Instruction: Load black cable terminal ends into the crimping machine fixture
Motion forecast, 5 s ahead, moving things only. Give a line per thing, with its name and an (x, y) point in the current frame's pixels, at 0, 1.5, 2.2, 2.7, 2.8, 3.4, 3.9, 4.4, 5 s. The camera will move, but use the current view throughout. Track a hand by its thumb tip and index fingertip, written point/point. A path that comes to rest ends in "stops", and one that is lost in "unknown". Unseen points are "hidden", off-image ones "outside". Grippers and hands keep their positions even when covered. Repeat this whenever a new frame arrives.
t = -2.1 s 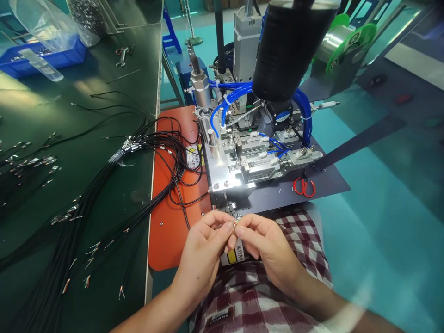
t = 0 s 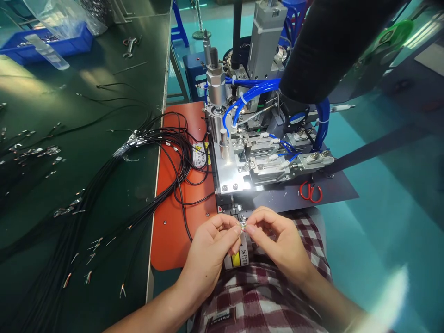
black cable with stripped wire ends: (184, 213) (185, 212) (185, 213) (185, 213) (185, 213) (187, 213) (188, 211) (178, 205) (174, 205)
left hand: (244, 224)/(241, 231) (247, 227)/(243, 233) (246, 229)/(242, 235) (246, 227)/(243, 235) (247, 228)/(243, 235) (253, 231)/(245, 231) (251, 231)/(245, 233) (230, 217)/(243, 211) (228, 216)/(240, 209)
right hand: (247, 225)/(249, 233) (246, 230)/(248, 233) (246, 230)/(250, 239) (246, 230)/(245, 230) (246, 229)/(247, 234) (249, 227)/(254, 239) (251, 226)/(255, 237) (246, 203)/(250, 212) (243, 202)/(247, 211)

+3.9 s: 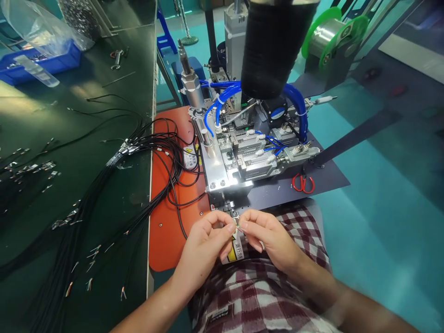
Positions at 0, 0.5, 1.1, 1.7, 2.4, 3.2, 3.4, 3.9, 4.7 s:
black cable with stripped wire ends: (178, 212) (169, 207) stops
left hand: (239, 224)/(235, 228) (221, 214)/(233, 207) (219, 214)/(231, 206) (219, 214)/(230, 207) (221, 214)/(230, 208) stops
right hand: (239, 221)/(245, 231) (236, 200)/(240, 208) (233, 199)/(238, 207) stops

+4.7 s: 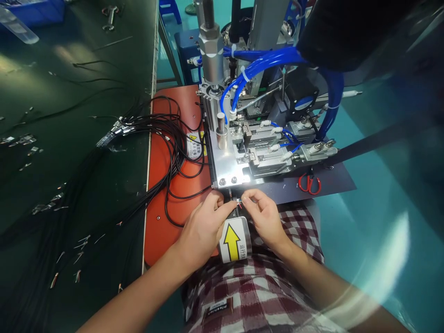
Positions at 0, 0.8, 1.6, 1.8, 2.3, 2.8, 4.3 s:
left hand: (229, 211)/(238, 206) (225, 210)/(236, 203) (227, 211)/(237, 203) (226, 210)/(236, 203) (225, 209)/(235, 204) (225, 210)/(235, 205) (217, 222)/(234, 204)
right hand: (242, 197)/(244, 203) (238, 198)/(239, 203) (244, 199)/(243, 203) (245, 198)/(243, 203) (247, 199)/(246, 204) (245, 205)/(246, 210) (242, 196)/(244, 205)

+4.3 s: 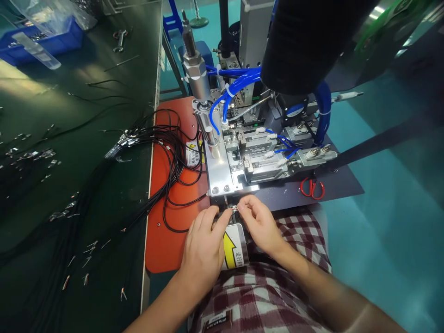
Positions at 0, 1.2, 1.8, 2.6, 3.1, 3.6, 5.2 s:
black cable with stripped wire ends: (164, 209) (162, 210) (160, 218) (166, 217) stops
black cable with stripped wire ends: hidden hidden hidden hidden hidden (154, 188) (144, 239)
left hand: (214, 229)/(230, 211) (218, 226)/(232, 210) (204, 249)/(205, 221) (199, 247)/(202, 221) (195, 223)/(198, 202) (136, 226)/(154, 217) (202, 275)/(209, 263)
right hand: (238, 203)/(240, 212) (237, 202)/(239, 211) (237, 204)/(239, 213) (282, 231)/(275, 235) unknown

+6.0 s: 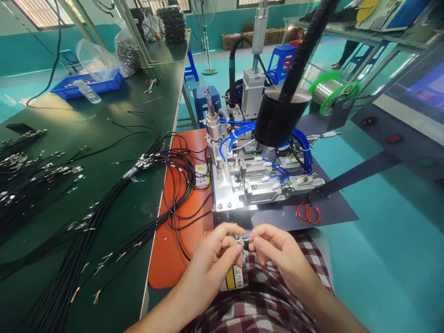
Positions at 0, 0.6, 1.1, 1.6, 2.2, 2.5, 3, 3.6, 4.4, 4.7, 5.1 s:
left hand: (241, 244)/(245, 238) (242, 244)/(245, 237) (243, 248)/(245, 247) (237, 250)/(240, 246) (238, 238)/(235, 243) (235, 235)/(233, 245) (231, 234)/(230, 244) (232, 235)/(230, 243) (234, 235)/(233, 235) (236, 242)/(231, 242) (245, 253)/(238, 259)
right hand: (252, 237)/(250, 242) (242, 239)/(245, 251) (244, 235)/(250, 249) (248, 244)/(249, 260) (235, 240)/(241, 256) (234, 241)/(237, 251) (232, 245)/(232, 259) (238, 238)/(238, 244) (235, 234)/(240, 245) (236, 233)/(241, 245) (238, 242)/(245, 251)

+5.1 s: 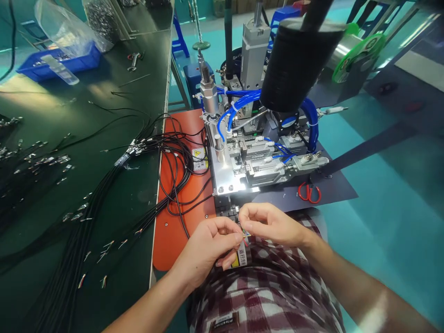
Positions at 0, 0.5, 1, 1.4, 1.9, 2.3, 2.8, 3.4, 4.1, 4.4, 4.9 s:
black cable with stripped wire ends: (181, 218) (181, 218) (182, 220) (181, 220) (182, 220) (182, 220) (181, 219) (183, 216) (175, 206) stops
left hand: (248, 234)/(241, 240) (245, 232)/(241, 239) (242, 230)/(239, 236) (240, 229)/(238, 232) (243, 230)/(238, 240) (242, 228)/(240, 237) (239, 223)/(238, 231) (242, 228)/(242, 230) (229, 214)/(234, 217) (225, 217)/(238, 211) (223, 218)/(237, 210)
right hand: (240, 224)/(247, 233) (242, 222)/(247, 229) (243, 224)/(248, 231) (243, 225)/(247, 231) (242, 224)/(251, 231) (242, 226)/(249, 230) (240, 225)/(240, 225) (241, 221)/(247, 232) (239, 204)/(245, 215) stops

